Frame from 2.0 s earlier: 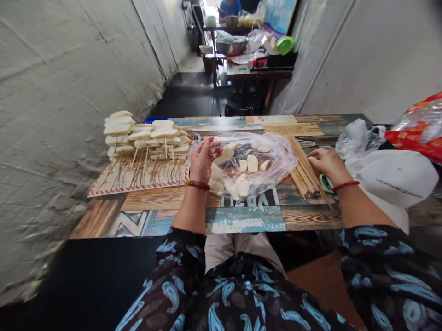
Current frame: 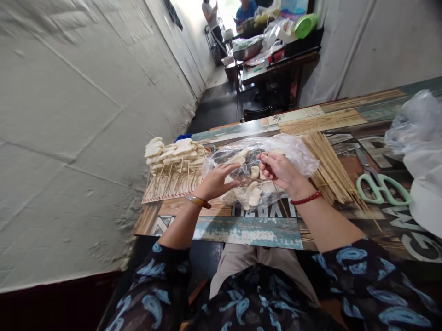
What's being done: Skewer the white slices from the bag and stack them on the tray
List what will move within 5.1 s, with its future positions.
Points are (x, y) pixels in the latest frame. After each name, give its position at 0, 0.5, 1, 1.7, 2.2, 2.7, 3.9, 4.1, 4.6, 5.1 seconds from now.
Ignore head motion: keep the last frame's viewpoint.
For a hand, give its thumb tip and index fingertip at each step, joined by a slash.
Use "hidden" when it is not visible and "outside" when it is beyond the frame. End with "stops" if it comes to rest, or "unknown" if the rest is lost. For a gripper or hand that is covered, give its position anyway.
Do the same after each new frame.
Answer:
clear plastic bag of slices: (261, 170) (253, 170) (252, 171) (253, 170) (258, 167) (266, 162) (258, 160) (261, 156) (262, 150) (265, 152)
left hand: (241, 184)/(244, 170) (220, 204)/(216, 208) (220, 180)/(215, 185) (212, 203)/(219, 193) (242, 154)/(243, 151) (255, 146)/(252, 150) (235, 123)/(232, 132) (234, 127)/(234, 132) (278, 159)/(281, 156) (259, 154)/(254, 159)
right hand: (258, 157)/(259, 160) (260, 159)/(260, 161) (262, 157)/(262, 159) (266, 154)/(266, 157) (283, 146)/(279, 148) (290, 144)/(284, 146) (285, 143)/(281, 147) (291, 133)/(287, 137) (304, 125)/(298, 132) (311, 128)/(301, 130)

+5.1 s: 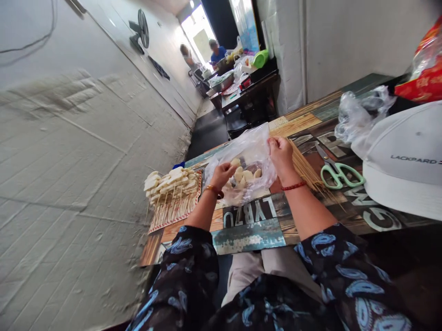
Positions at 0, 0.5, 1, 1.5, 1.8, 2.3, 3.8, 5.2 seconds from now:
clear plastic bag of slices: (243, 165) (240, 174) (231, 182) (244, 176) (246, 173) (239, 176) (245, 169) (217, 175)
left hand: (238, 168)/(235, 174) (246, 214)/(249, 208) (228, 206)/(225, 197) (225, 194)/(223, 198) (225, 186)/(223, 189) (217, 190)/(218, 187) unknown
right hand: (270, 139)/(265, 142) (269, 151)/(268, 155) (248, 154)/(248, 158) (250, 171)/(251, 175) (255, 166)/(256, 169) (240, 175)/(242, 177) (244, 175)/(246, 179) (238, 178)/(241, 179)

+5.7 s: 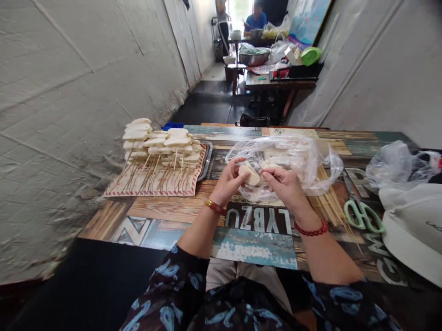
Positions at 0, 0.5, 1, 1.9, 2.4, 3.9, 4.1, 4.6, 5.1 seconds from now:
bamboo skewer: (271, 187) (272, 202) (277, 190) (265, 185) (266, 198) (276, 219) (277, 218) (278, 217) (270, 209)
long white slice: (249, 174) (250, 173) (245, 171) (240, 166) (238, 166) (241, 167) (241, 167) (244, 168) (240, 167)
left hand: (253, 172)/(247, 160) (253, 174)/(249, 163) (252, 174)/(249, 176) (240, 165)/(242, 163) (240, 165)/(241, 159) (242, 166)/(242, 164) (242, 166)/(242, 164) (246, 169)/(245, 165) (238, 164)/(242, 162)
right hand: (263, 174)/(258, 174) (255, 177)/(254, 179) (267, 170)/(267, 170) (260, 180)/(251, 173) (253, 185)/(249, 185) (253, 188)/(251, 193) stops

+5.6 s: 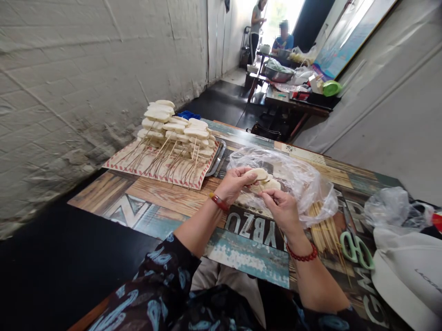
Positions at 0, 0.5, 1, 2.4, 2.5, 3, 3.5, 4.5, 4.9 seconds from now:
bamboo skewer: (276, 219) (277, 218) (276, 208) (269, 204) (267, 206) (267, 203) (306, 195) (302, 198) (290, 201)
long white slice: (256, 175) (260, 177) (264, 180) (258, 176) (257, 175) (265, 177) (304, 168) (303, 167) (280, 174)
left hand: (260, 174)/(260, 174) (264, 177)/(264, 178) (265, 181)/(269, 175) (260, 173)/(261, 168) (258, 170)/(257, 169) (265, 174)/(261, 178) (246, 158)/(244, 158) (264, 168)/(254, 166) (260, 168)/(255, 164)
right hand: (262, 194)/(258, 197) (262, 193)/(258, 197) (270, 197)/(264, 198) (261, 196)/(257, 199) (259, 195)/(256, 199) (260, 192)/(256, 196) (304, 180)/(297, 177) (302, 178)/(293, 179) (285, 186)/(277, 186)

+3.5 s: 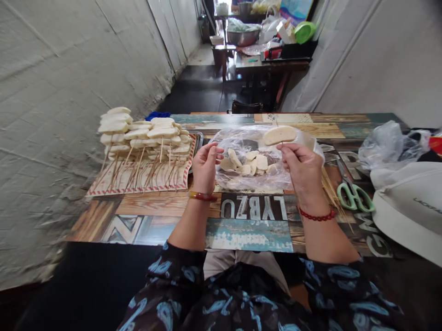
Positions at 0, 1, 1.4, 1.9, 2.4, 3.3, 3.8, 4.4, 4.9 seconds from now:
bamboo skewer: (287, 163) (284, 167) (272, 174) (267, 178) (267, 180) (264, 182) (259, 186) stops
long white slice: (279, 135) (276, 136) (255, 150) (248, 157) (247, 158) (245, 162) (238, 168) stops
oblong white slice: hidden (235, 155) (229, 153) (221, 149) (221, 149) (217, 148) (220, 152) (223, 154) (223, 154)
left hand: (216, 145)/(218, 145) (239, 149)/(231, 149) (232, 150)/(230, 147) (228, 154)/(228, 146) (218, 145)/(226, 144) (216, 144)/(225, 141) (220, 150)/(225, 145) (224, 150)/(228, 147) (224, 149)/(228, 147)
right hand: (281, 148)/(275, 147) (278, 147)/(271, 151) (262, 161)/(256, 163) (254, 170)/(250, 170) (254, 170)/(250, 170) (251, 173)/(247, 173) (245, 179)/(241, 180) stops

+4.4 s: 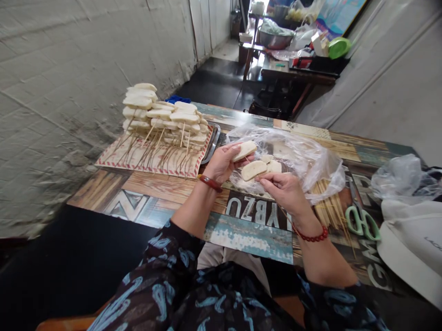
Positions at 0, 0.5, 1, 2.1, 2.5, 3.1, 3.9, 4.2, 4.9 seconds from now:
bamboo skewer: (272, 191) (272, 191) (273, 192) (312, 196) (310, 198) (310, 197) (289, 187) (288, 185) (274, 191)
long white slice: (253, 169) (254, 169) (255, 169) (295, 149) (292, 150) (291, 150) (274, 157) (271, 158) (256, 167)
oblong white slice: (244, 151) (244, 151) (246, 151) (240, 146) (252, 166) (243, 169) (243, 169) (243, 169) hidden
oval white slice: hidden hidden hidden hidden hidden hidden (248, 153) (243, 151) (239, 149)
left hand: (245, 147)/(249, 145) (246, 146)/(248, 145) (247, 147)/(249, 145) (243, 145)/(241, 142) (251, 159)/(254, 159) (235, 160)/(236, 159) (250, 155)/(243, 150) (249, 154)/(242, 142) (235, 145)/(242, 146)
right hand: (261, 182)/(254, 182) (261, 181)/(255, 182) (262, 181)/(256, 182) (299, 163)/(294, 163) (293, 163)/(288, 163) (294, 163)/(288, 164) (278, 170)/(272, 170) (276, 171)/(270, 171) (261, 179)/(256, 179)

